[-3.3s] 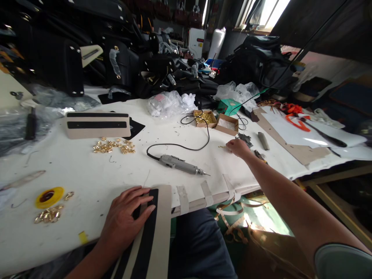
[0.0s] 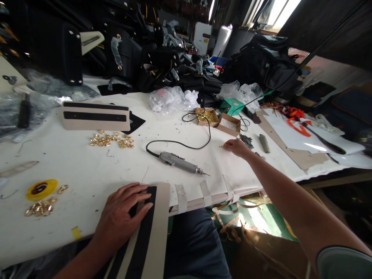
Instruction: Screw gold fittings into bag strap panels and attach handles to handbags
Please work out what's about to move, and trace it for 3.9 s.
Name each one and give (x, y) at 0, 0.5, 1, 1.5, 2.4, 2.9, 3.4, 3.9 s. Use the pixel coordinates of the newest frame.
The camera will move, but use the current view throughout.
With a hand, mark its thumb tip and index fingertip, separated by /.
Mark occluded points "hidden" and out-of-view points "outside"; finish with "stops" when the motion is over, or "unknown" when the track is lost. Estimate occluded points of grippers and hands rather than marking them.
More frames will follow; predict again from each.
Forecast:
right hand: (224, 146)/(225, 149) (222, 147)/(225, 148) (222, 146)/(225, 149) (225, 147)/(224, 149) (226, 150)/(230, 151) (237, 149)/(236, 151) (228, 147)/(230, 149) (221, 146)/(223, 148)

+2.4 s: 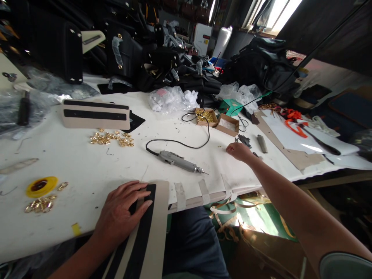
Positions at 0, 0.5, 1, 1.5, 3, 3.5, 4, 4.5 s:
beige bag panel with black stripes: (145, 232) (145, 231) (145, 231) (145, 232) (145, 232) (145, 232) (146, 233) (145, 248)
right hand: (224, 150)/(228, 151) (235, 149)/(234, 151) (227, 147)/(228, 149) (220, 146)/(222, 148) (223, 145)/(222, 147) (219, 146)/(220, 146) (219, 147)/(219, 148) (215, 143)/(223, 147)

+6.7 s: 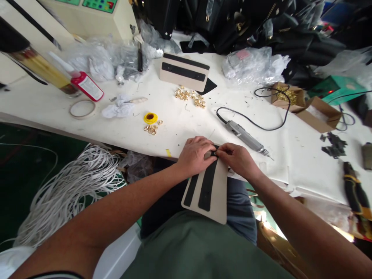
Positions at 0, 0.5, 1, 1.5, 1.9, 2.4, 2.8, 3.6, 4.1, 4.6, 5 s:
beige bag panel with black stripes: (206, 187) (206, 185) (206, 187) (206, 190) (206, 190) (206, 190) (206, 189) (209, 189) (208, 189) (209, 184) (209, 179)
gray corded electric screwdriver: (246, 137) (242, 135) (269, 122) (259, 128) (256, 129) (254, 130) (251, 128) (255, 129) (256, 131) (238, 127) (242, 116)
right hand: (217, 153)/(218, 156) (241, 142)/(247, 134) (260, 127)/(247, 130) (227, 135)/(230, 144) (224, 137)/(229, 146) (221, 139)/(229, 151) (220, 138)/(226, 144) (220, 139)/(228, 145) (220, 139)/(227, 145) (216, 138)/(221, 149) (236, 127)/(241, 125)

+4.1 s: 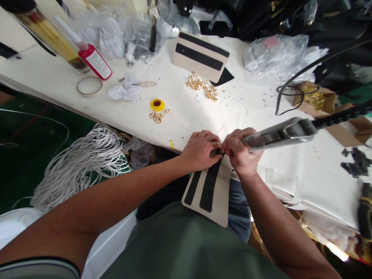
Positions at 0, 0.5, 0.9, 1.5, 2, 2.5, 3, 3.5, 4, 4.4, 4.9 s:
beige bag panel with black stripes: (208, 187) (208, 181) (210, 176) (229, 189) (206, 201) (179, 191) (171, 180) (194, 210) (222, 234) (222, 232) (216, 228)
gray corded electric screwdriver: (276, 135) (254, 127) (259, 115) (258, 138) stops
small gold metal fitting: hidden hidden hidden hidden hidden hidden (164, 121) (202, 204) (230, 219) (229, 223) (220, 221)
left hand: (221, 156)/(220, 152) (219, 156)/(221, 150) (220, 156)/(223, 144) (216, 161)/(211, 140) (212, 213)/(213, 187) (181, 195)/(180, 192) (168, 184)/(170, 181) (185, 203)/(192, 202) (217, 221)/(223, 224) (215, 223)/(222, 223) (209, 219)/(215, 221)
right hand: (231, 138)/(237, 145) (226, 136)/(229, 148) (250, 126)/(255, 124) (246, 213)/(237, 197) (212, 220)/(206, 213) (168, 111)/(165, 106) (164, 123)/(168, 123) (207, 210)/(203, 206) (234, 227)/(231, 225) (234, 229)/(228, 228) (227, 224)/(220, 227)

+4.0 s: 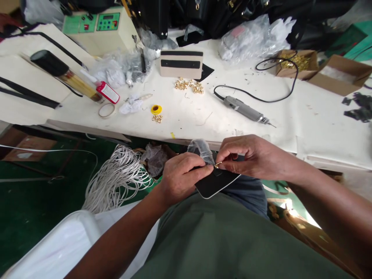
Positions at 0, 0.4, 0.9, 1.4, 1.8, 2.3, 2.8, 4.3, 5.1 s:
beige bag panel with black stripes: (214, 177) (213, 177) (210, 176) (212, 170) (210, 170) (211, 171) (214, 172) (203, 162) (205, 159)
small gold metal fitting: (217, 165) (215, 167) (210, 169) (211, 164) (211, 162) (210, 162) (210, 166) hidden hidden
left hand: (209, 171)/(213, 170) (207, 173)/(213, 170) (204, 172)/(208, 171) (202, 168)/(209, 167) (205, 168)/(208, 166) (206, 169)/(208, 166) (205, 171)/(208, 169) (212, 138)/(213, 136) (212, 136)/(210, 132)
right hand: (220, 168)/(219, 170) (219, 169)/(216, 171) (215, 169)/(212, 173) (212, 167)/(212, 166) (213, 165)/(215, 164) (214, 166)/(213, 167) (217, 183)/(212, 168) (215, 135)/(227, 139) (215, 133)/(219, 136)

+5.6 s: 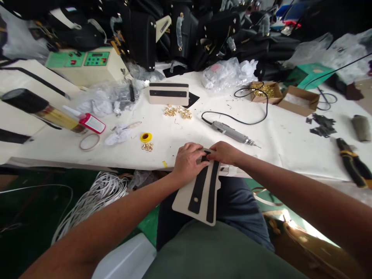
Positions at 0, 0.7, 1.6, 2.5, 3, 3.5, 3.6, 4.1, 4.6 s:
gray corded electric screwdriver: (231, 133) (231, 133) (231, 133) (231, 133) (231, 133) (231, 133) (231, 133) (231, 133) (226, 128)
right hand: (208, 157)/(212, 161) (216, 150)/(218, 147) (294, 134)/(292, 136) (206, 157)/(206, 159) (207, 158)/(209, 160) (207, 158)/(210, 159) (207, 158)/(210, 158) (207, 157)/(209, 160) (228, 135)/(231, 129)

